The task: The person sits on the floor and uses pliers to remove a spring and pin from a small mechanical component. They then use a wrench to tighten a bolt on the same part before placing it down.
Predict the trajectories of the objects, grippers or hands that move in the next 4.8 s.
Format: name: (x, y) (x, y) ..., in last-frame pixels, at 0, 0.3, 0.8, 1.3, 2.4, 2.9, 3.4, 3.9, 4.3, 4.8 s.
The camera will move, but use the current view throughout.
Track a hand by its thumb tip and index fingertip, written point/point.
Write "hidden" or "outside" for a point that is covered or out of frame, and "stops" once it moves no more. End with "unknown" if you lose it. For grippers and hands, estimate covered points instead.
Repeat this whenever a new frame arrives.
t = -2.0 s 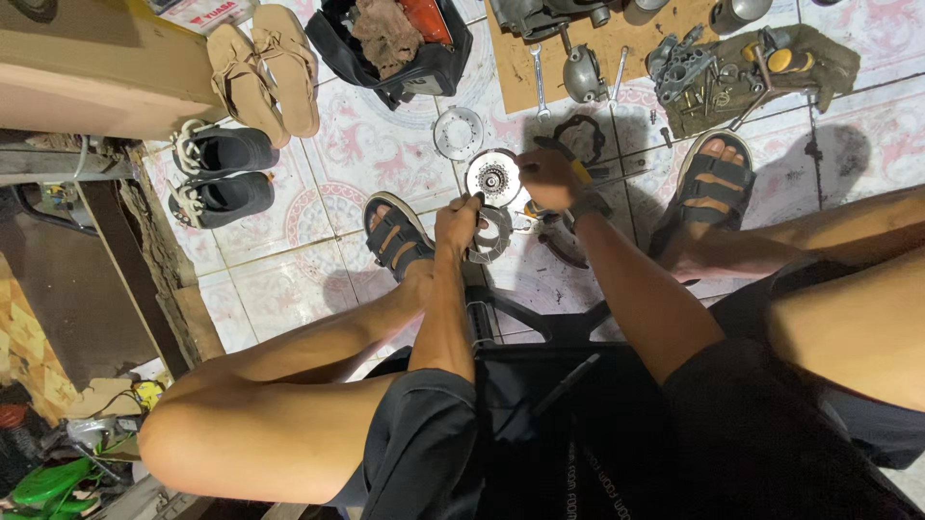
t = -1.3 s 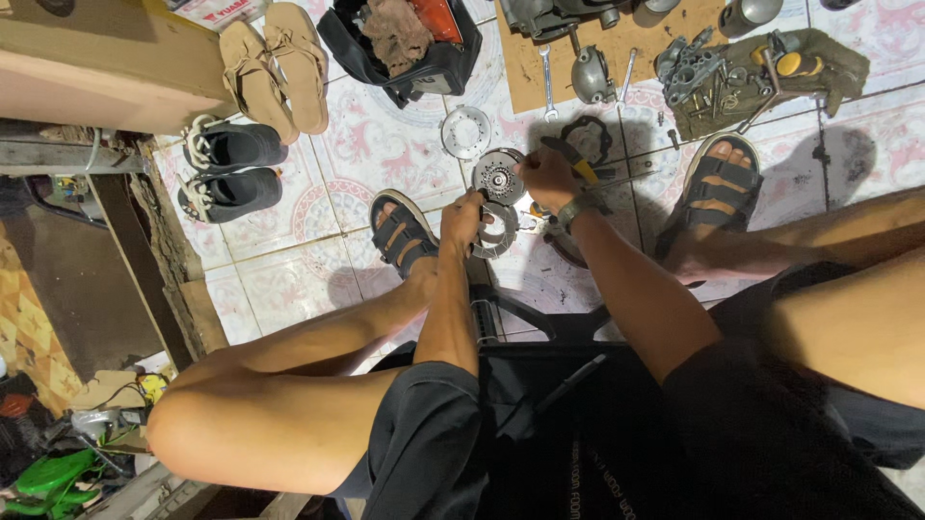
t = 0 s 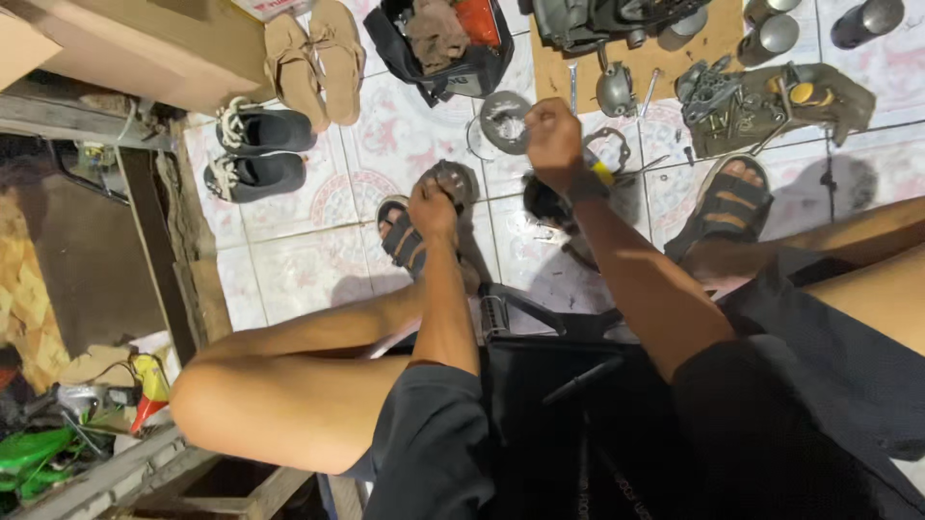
toothed steel clutch plate: (506, 121) (498, 127) (496, 182) (482, 178) (444, 174) (434, 175) (437, 171) (441, 170) (444, 169) (450, 169)
dark clutch friction ring: (451, 188) (436, 172) (437, 164) (475, 186) (464, 178) (449, 176) (454, 172) (460, 170) stops
dark clutch friction ring: hidden hidden hidden hidden (549, 190) (518, 177) (520, 176) (520, 176) (518, 177) (532, 142)
round metal clutch hub: (546, 199) (546, 199) (546, 199) (546, 199) (556, 195) (518, 178) stops
left hand: (428, 184)/(431, 188) (405, 166)/(427, 165) (411, 169)/(419, 167) (453, 166)/(458, 161) (419, 168)/(429, 173) (408, 172)/(420, 177) (415, 169)/(425, 173) (418, 169)/(427, 173) (420, 166)/(429, 171) (424, 169)/(437, 176)
right hand: (532, 119)/(530, 121) (521, 127)/(524, 125) (507, 182)/(512, 177) (503, 170)/(505, 167) (555, 213)/(562, 198) (518, 189)/(522, 178) (523, 214)/(522, 146) (531, 211)/(511, 153) (522, 212)/(508, 152) (521, 169)/(529, 129)

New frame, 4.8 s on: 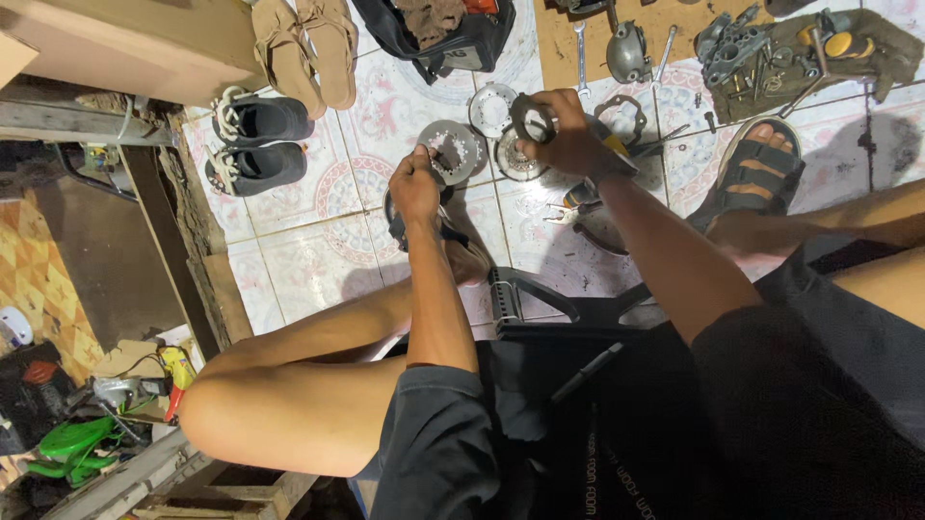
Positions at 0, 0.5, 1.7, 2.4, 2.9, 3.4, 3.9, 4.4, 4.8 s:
toothed steel clutch plate: (448, 152) (464, 154) (495, 140) (477, 199) (504, 214) stops
dark clutch friction ring: (464, 153) (468, 159) (512, 121) (525, 156) stops
dark clutch friction ring: (533, 118) (534, 130) (592, 151) hidden hidden hidden hidden hidden hidden
left hand: (420, 154)/(435, 160) (437, 161)/(452, 162) (475, 120)/(483, 128) (464, 167)/(470, 175) (501, 187)/(503, 188) stops
right hand: (523, 149)/(530, 103) (523, 165)/(531, 119) (542, 126)/(534, 131) (551, 156)/(550, 157) (539, 156)/(546, 152) (529, 156)/(551, 130) (537, 191)/(542, 137) (530, 196)/(543, 136) (529, 197)/(546, 138)

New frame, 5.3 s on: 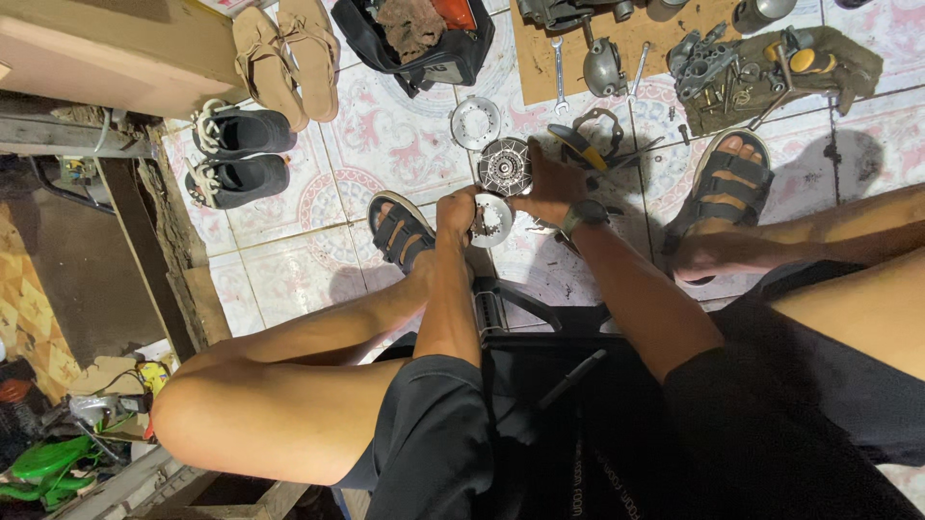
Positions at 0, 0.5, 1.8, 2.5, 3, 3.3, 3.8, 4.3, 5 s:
toothed steel clutch plate: (486, 220) (480, 195) (510, 164) stops
dark clutch friction ring: hidden hidden hidden (558, 173) (516, 116) (481, 97) (500, 152) (445, 154) (471, 118)
left hand: (482, 195)/(485, 206) (467, 171)/(473, 185) (479, 179)/(473, 174) (463, 165)/(459, 165) (486, 105)/(507, 105) (453, 90)/(467, 58) (469, 144)/(484, 149) (418, 156)/(428, 159) (445, 127)/(442, 130)
right hand: (504, 207)/(527, 154) (519, 163)/(532, 157) (528, 152)/(535, 141) (545, 131)/(555, 140) (523, 70)/(513, 96) (564, 19)/(534, 51) (532, 145)/(525, 144) (535, 133)/(531, 130) (575, 131)/(575, 130)

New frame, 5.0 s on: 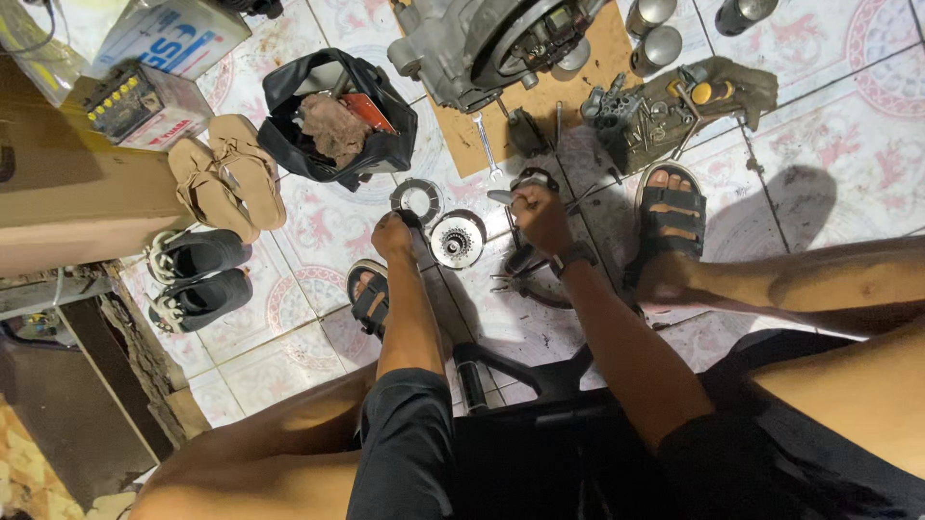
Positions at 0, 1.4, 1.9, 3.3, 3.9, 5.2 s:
gray metal cover with spring: (526, 134) (461, 196) (473, 178) (524, 202) (504, 226) (508, 241)
small metal bolt: hidden hidden hidden hidden (637, 96) (600, 270)
left hand: (392, 214)/(391, 215) (464, 170)/(436, 189) (469, 163)/(480, 167) (530, 196)/(545, 187) (488, 231)/(504, 216) (479, 250)/(513, 226)
right hand: (512, 202)/(512, 200) (525, 174)/(533, 146) (686, 155)/(689, 145) (646, 103)/(666, 100) (620, 135)/(638, 100) (617, 277)/(613, 275)

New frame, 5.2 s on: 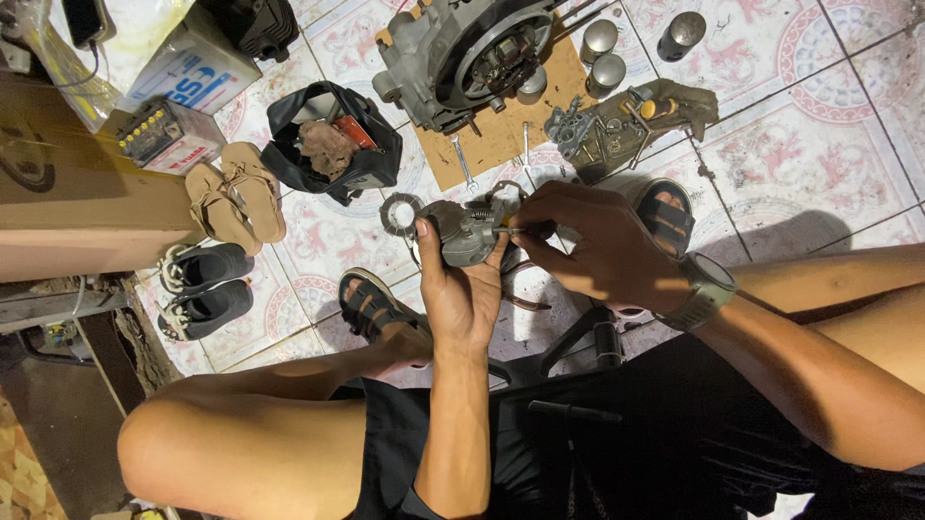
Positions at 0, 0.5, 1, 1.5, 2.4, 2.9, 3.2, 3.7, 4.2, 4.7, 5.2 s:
gray metal cover with spring: (460, 233) (461, 233) (462, 233) (459, 233) (453, 239) (428, 232) (425, 224) (425, 234) (393, 237) (410, 243) (418, 239)
small silver wrench: (526, 143) (526, 143) (526, 143) (526, 143) (526, 143) (526, 143) (526, 143) (527, 149) (505, 131) (473, 243) (482, 237)
left hand: (417, 225)/(449, 208) (422, 226)/(446, 208) (424, 226)/(447, 210) (422, 225)/(446, 208) (433, 239)/(443, 219) (409, 236)/(409, 214) (409, 235)/(398, 204) (417, 246)/(385, 211) (384, 253)/(370, 222) (388, 254)/(389, 219) (391, 251)/(402, 220)
right hand: (519, 236)/(513, 232) (518, 238)/(515, 233) (519, 242)/(515, 236) (524, 238)/(521, 241) (514, 251)/(518, 272) (505, 236)/(514, 236) (517, 160)/(526, 160) (535, 166)/(555, 152) (512, 178)/(519, 173) (490, 263)/(475, 230) (496, 251)/(475, 234)

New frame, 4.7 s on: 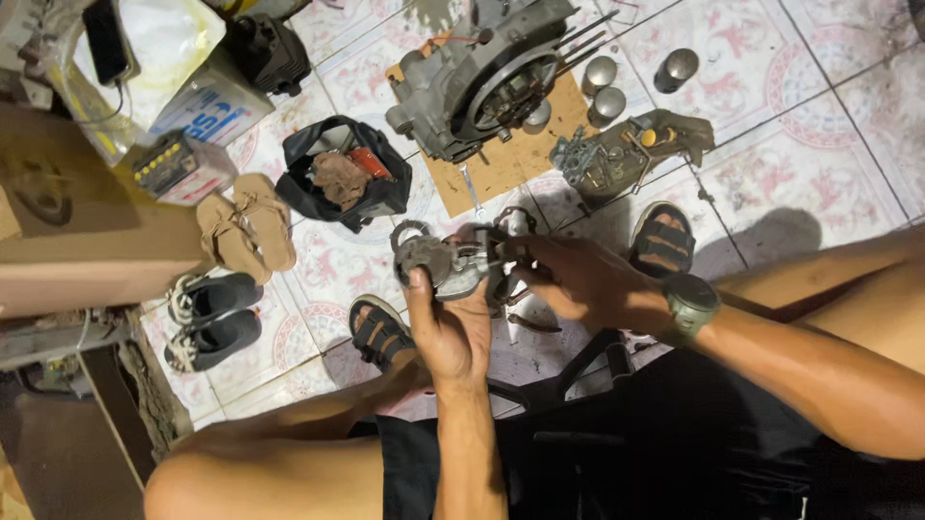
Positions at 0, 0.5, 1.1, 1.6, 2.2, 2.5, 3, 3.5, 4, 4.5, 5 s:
gray metal cover with spring: (439, 266) (446, 262) (455, 263) (433, 265) (466, 271) (443, 269) (447, 273) (439, 274) (457, 280) (425, 274) (464, 278)
small silver wrench: (503, 264) (533, 254) (531, 253) (549, 279) (563, 238) (519, 260) (528, 262) (507, 259) (543, 277) (525, 277) (544, 282)
left hand: (419, 277)/(419, 243) (421, 274)/(431, 244) (426, 269)/(440, 240) (418, 282)/(405, 262) (446, 283)/(453, 254) (423, 283)/(430, 254) (430, 284)/(411, 259) (414, 286)/(424, 258) (445, 289)/(431, 251) (409, 288)/(390, 268) (450, 283)/(460, 261)
right hand: (517, 284)/(501, 252) (525, 272)/(505, 256) (525, 265)/(507, 254) (525, 312)/(523, 287) (545, 238)/(538, 210) (535, 261)/(529, 278) (549, 266)/(547, 234) (537, 267)/(542, 290) (555, 246)/(553, 224) (527, 308)/(516, 298) (550, 250)/(547, 240)

